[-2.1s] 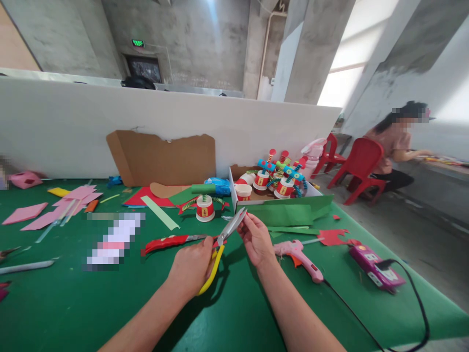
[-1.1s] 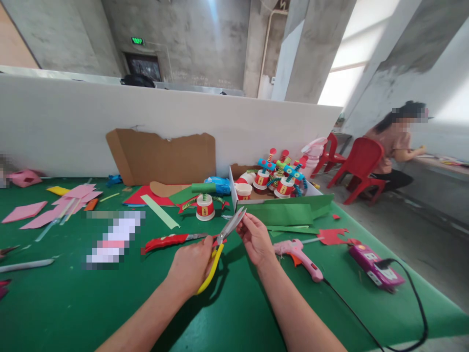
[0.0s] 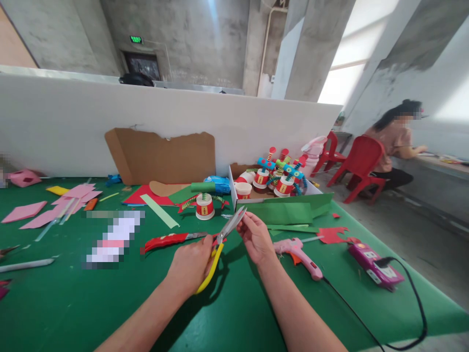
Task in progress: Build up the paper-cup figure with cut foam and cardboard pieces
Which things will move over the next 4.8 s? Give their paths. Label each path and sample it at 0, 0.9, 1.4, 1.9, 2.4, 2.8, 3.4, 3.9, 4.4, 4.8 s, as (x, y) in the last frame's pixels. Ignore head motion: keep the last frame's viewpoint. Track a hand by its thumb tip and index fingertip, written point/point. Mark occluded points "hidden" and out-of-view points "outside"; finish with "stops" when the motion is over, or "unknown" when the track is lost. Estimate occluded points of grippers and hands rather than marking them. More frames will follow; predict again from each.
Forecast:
yellow and red handled scissors: (219, 239) (219, 239) (219, 239) (210, 231) (192, 224) (188, 221) (194, 223) (190, 221) (217, 237) (218, 238)
small red paper piece: (241, 221) (240, 221) (240, 221) (236, 217) (217, 237) (214, 233) (216, 236) (214, 236) (242, 214) (243, 217)
left hand: (209, 253)/(209, 248) (208, 252)/(209, 247) (208, 252)/(210, 247) (214, 242)/(211, 245) (215, 234)/(209, 233) (213, 231)/(203, 228) (217, 233)/(208, 233) (213, 230)/(206, 232) (207, 250)/(209, 243) (207, 250)/(209, 243)
right hand: (242, 214)/(241, 215) (242, 214)/(241, 214) (242, 214)/(241, 214) (237, 215)/(238, 216) (214, 239)/(217, 223) (231, 216)/(222, 221) (214, 232)/(217, 234) (218, 227)/(219, 229) (246, 211)/(246, 213) (246, 212)/(246, 214)

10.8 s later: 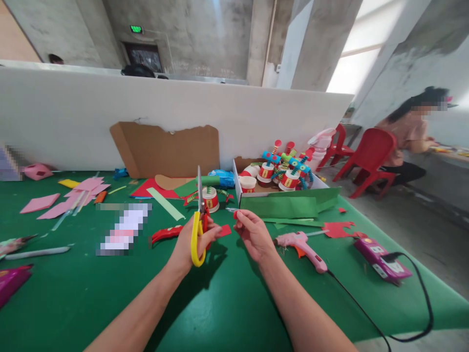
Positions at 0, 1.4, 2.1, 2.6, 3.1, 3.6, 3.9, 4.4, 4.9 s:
yellow and red handled scissors: (199, 214) (212, 223) (223, 231) stops
small red paper piece: (236, 215) (240, 211) (247, 209) stops
left hand: (220, 226)/(213, 225) (214, 232)/(211, 233) (217, 242)/(216, 236) (218, 243)/(217, 241) stops
right hand: (238, 213)/(237, 213) (241, 208)/(243, 212) (250, 206)/(250, 208) stops

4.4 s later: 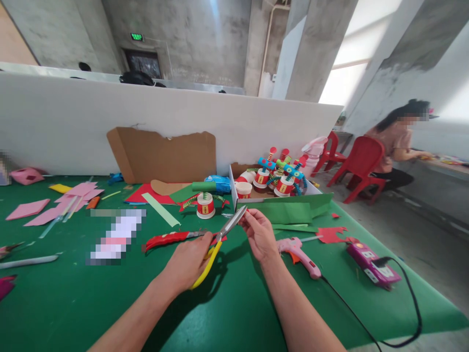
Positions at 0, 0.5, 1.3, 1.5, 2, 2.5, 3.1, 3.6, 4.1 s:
yellow and red handled scissors: (218, 238) (219, 237) (218, 237) (215, 235) (195, 219) (192, 219) (181, 216) stops
small red paper piece: (243, 215) (243, 215) (243, 214) (240, 214) (214, 238) (214, 236) (222, 229) (220, 233) (224, 227)
left hand: (212, 250)/(211, 248) (212, 250)/(211, 248) (211, 250)/(210, 249) (217, 242)/(212, 246) (214, 234)/(207, 232) (211, 233)/(204, 233) (206, 225)/(196, 224) stops
right hand: (245, 212)/(246, 214) (245, 212)/(246, 214) (245, 212)/(246, 214) (242, 212)/(243, 215) (213, 236)/(217, 238) (218, 233)/(219, 224) (226, 225)/(223, 224) (221, 228)/(222, 230) (222, 226)/(224, 225)

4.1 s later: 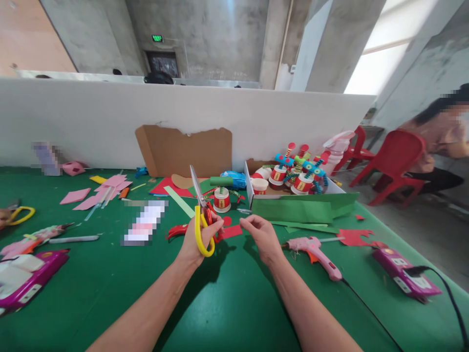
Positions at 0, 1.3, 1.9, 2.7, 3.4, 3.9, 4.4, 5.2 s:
yellow and red handled scissors: (203, 210) (235, 232) stops
small red paper piece: (241, 222) (261, 213) stops
left hand: (226, 219)/(217, 219) (230, 243)/(229, 236) (231, 242)/(228, 236) (229, 243)/(228, 236) (225, 244)/(226, 238) stops
right hand: (239, 220)/(241, 220) (261, 210)/(262, 211) (260, 211)/(261, 211) (260, 211)/(262, 212) (261, 210)/(262, 211) (260, 211)/(260, 212) stops

